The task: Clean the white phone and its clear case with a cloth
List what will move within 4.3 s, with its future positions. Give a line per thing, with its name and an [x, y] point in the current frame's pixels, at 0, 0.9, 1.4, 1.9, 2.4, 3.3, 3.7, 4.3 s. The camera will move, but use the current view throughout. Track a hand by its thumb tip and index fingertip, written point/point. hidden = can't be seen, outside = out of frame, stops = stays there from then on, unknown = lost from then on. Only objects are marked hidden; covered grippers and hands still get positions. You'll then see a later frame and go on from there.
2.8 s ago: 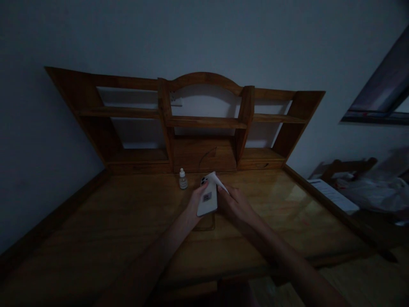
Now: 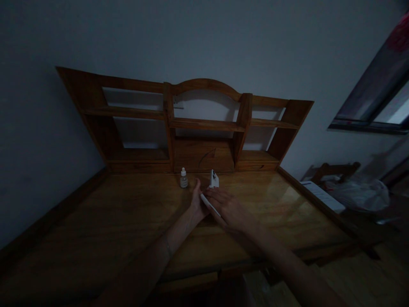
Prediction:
white cleaning cloth: [209, 204] [208, 202] [205, 218] [218, 218] [206, 213] [217, 212] [208, 211] [205, 212]
right hand: [210, 209]/[200, 196] [209, 208]/[200, 194] [213, 227]/[202, 212] [223, 218]/[217, 201] [208, 214]/[200, 201] [222, 214]/[213, 202] [212, 214]/[204, 201] [211, 215]/[200, 204]

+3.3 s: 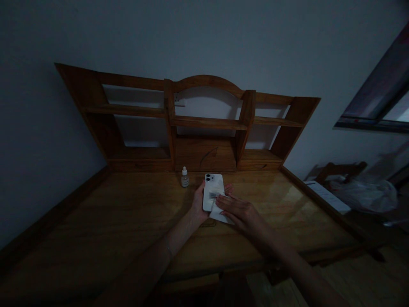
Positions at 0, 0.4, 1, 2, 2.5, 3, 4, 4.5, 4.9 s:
white smartphone: [214, 192] [214, 191] [215, 190] [217, 191] [218, 191] [213, 189] [215, 193] [210, 188] [209, 186]
white cleaning cloth: [219, 212] [210, 211] [206, 213] [205, 214] [208, 215] [219, 208] [216, 181] [211, 188] [203, 206]
right hand: [225, 215]/[215, 203] [214, 215]/[206, 201] [212, 216]/[202, 204] [208, 216]/[200, 203] [216, 219]/[205, 206] [229, 210]/[217, 199] [223, 187]/[215, 176] [218, 197]/[209, 184] [211, 210]/[199, 202]

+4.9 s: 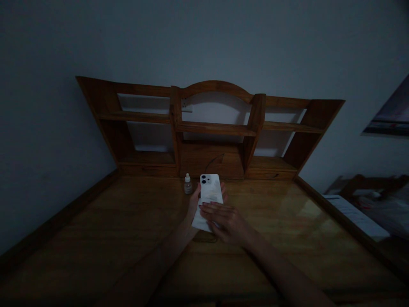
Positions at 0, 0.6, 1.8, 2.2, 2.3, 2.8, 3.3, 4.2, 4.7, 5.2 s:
white cleaning cloth: [203, 219] [216, 197] [209, 204] [201, 219] [197, 220] [198, 215] [206, 213] [221, 210] [243, 229] [246, 229]
right hand: [212, 224]/[199, 214] [222, 201]/[214, 188] [218, 210]/[209, 197] [211, 224]/[199, 212] [210, 225]/[198, 214] [212, 219]/[198, 210] [220, 218]/[207, 208] [239, 220]/[228, 207] [250, 216]/[246, 218] [215, 193]/[210, 197]

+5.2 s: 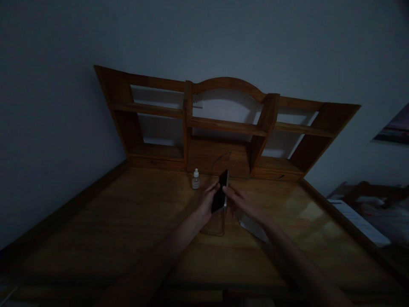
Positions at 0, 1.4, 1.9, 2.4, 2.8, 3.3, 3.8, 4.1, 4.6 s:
white smartphone: [220, 191] [238, 187] [236, 190] [234, 193] [235, 193] [228, 197] stops
clear phone case: [213, 219] [217, 210] [219, 208] [224, 207] [227, 204] [225, 204] [225, 204] [226, 204] [230, 203]
left hand: [220, 186]/[222, 182] [211, 191]/[206, 197] [215, 186]/[212, 185] [218, 190]/[209, 179] [214, 188]/[211, 182] [210, 180]/[213, 182] [211, 180]/[216, 178] [213, 180]/[218, 179] [219, 183]/[219, 182]
right hand: [225, 189]/[219, 193] [242, 185]/[239, 182] [239, 187]/[239, 186] [238, 190]/[242, 190] [239, 189]/[243, 188] [235, 191]/[238, 189] [232, 193]/[234, 190] stops

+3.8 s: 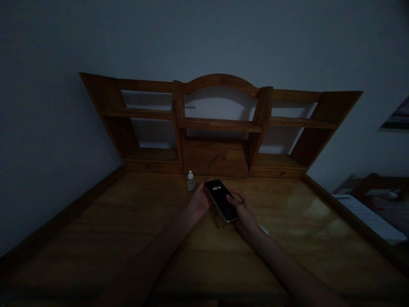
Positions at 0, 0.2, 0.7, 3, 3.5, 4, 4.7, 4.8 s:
white smartphone: [221, 200] [222, 201] [223, 200] [215, 203] [213, 202] [214, 201] [224, 184] [223, 184]
clear phone case: [218, 207] [219, 207] [221, 206] [214, 206] [213, 204] [214, 203] [223, 186] [223, 186]
right hand: [228, 195]/[231, 190] [228, 195]/[231, 191] [229, 195]/[231, 190] [228, 217]/[216, 202] [225, 217]/[216, 207] [225, 213]/[218, 206] [230, 196]/[227, 192] [231, 196]/[226, 193]

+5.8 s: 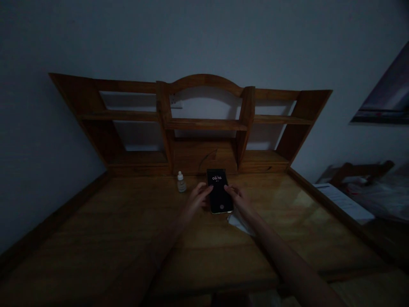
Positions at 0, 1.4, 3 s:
white smartphone: [219, 191] [216, 194] [210, 194]
clear phone case: [219, 192] [216, 195] [210, 196]
right hand: [226, 186]/[226, 191] [224, 187]/[223, 188] [246, 216]/[244, 211]

